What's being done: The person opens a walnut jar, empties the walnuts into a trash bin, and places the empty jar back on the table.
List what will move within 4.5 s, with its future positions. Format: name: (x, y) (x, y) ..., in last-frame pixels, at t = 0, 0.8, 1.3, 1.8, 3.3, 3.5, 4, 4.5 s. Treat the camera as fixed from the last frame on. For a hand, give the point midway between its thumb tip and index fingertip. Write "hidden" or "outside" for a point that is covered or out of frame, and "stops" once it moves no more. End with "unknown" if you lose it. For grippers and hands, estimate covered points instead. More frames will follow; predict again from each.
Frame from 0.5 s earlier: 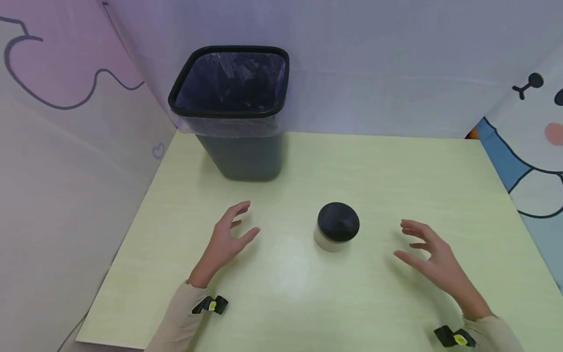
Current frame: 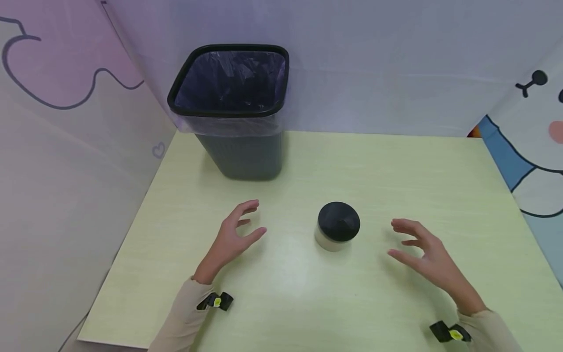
clear plastic walnut jar: (334, 238) (334, 238) (334, 238) (334, 238) (344, 237) (344, 235) stops
round black jar lid: (339, 221) (339, 221) (339, 221) (339, 221) (333, 223) (330, 223) (325, 226) (324, 228)
left hand: (260, 216) (272, 216) unknown
right hand: (390, 235) (370, 233) (360, 231) (347, 230) (339, 231) stops

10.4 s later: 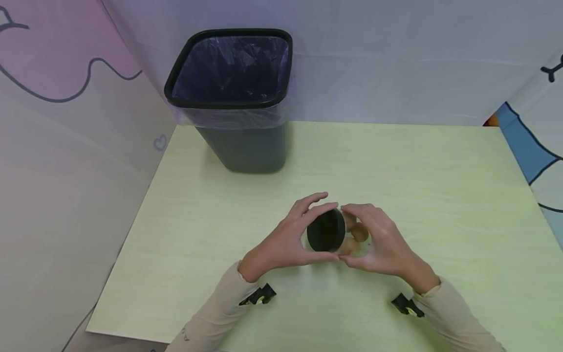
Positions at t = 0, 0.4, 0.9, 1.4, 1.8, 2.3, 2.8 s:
left hand: (334, 233) (332, 242) (330, 241) (332, 239) (333, 232) (333, 231) (334, 246)

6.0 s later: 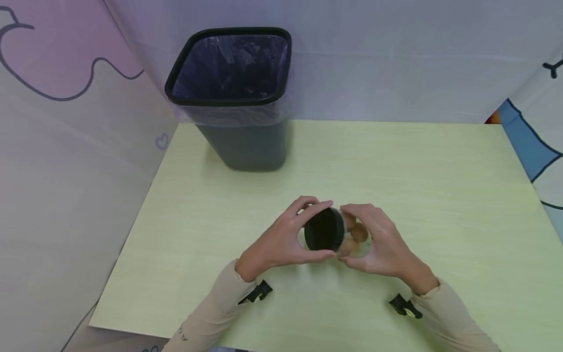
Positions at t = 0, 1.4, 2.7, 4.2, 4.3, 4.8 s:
round black jar lid: (324, 231) (323, 229) (317, 225) (298, 224) (295, 224) (285, 221)
left hand: (330, 231) (327, 235) (323, 229) (306, 228) (304, 227) (293, 223)

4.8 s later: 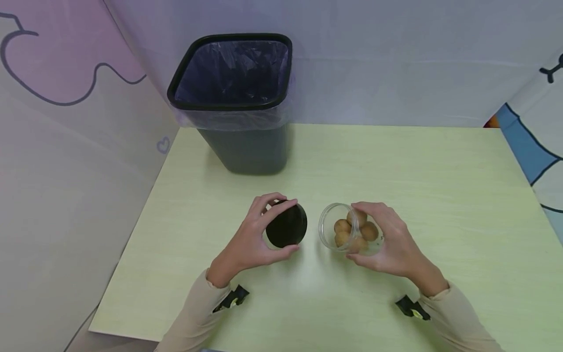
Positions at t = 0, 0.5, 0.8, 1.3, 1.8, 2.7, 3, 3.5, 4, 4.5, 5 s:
clear plastic walnut jar: (351, 230) (352, 230) (352, 229) (354, 228) (355, 228) (358, 227) (359, 227) (360, 224) (362, 222) (363, 216) (362, 208)
round black jar lid: (286, 224) (276, 221) (270, 219) (260, 216) (251, 214) (243, 212) (241, 213) (240, 213) stops
left hand: (295, 226) (285, 222) (280, 220) (270, 218) (260, 213) (251, 212) (249, 212) (247, 213) (246, 215) stops

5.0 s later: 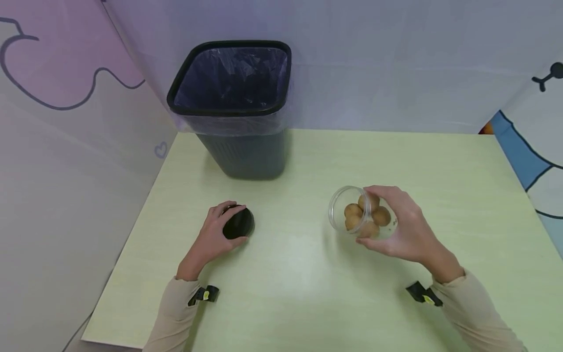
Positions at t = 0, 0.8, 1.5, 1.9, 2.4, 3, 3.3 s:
clear plastic walnut jar: (362, 213) (361, 204) (361, 194) (362, 189) (359, 185) (356, 179) (355, 177)
left hand: (244, 224) (244, 226) (244, 228) (244, 228) (237, 217) (224, 196) (217, 187)
right hand: (361, 216) (360, 207) (361, 197) (361, 193) (360, 189) (356, 184) (355, 181)

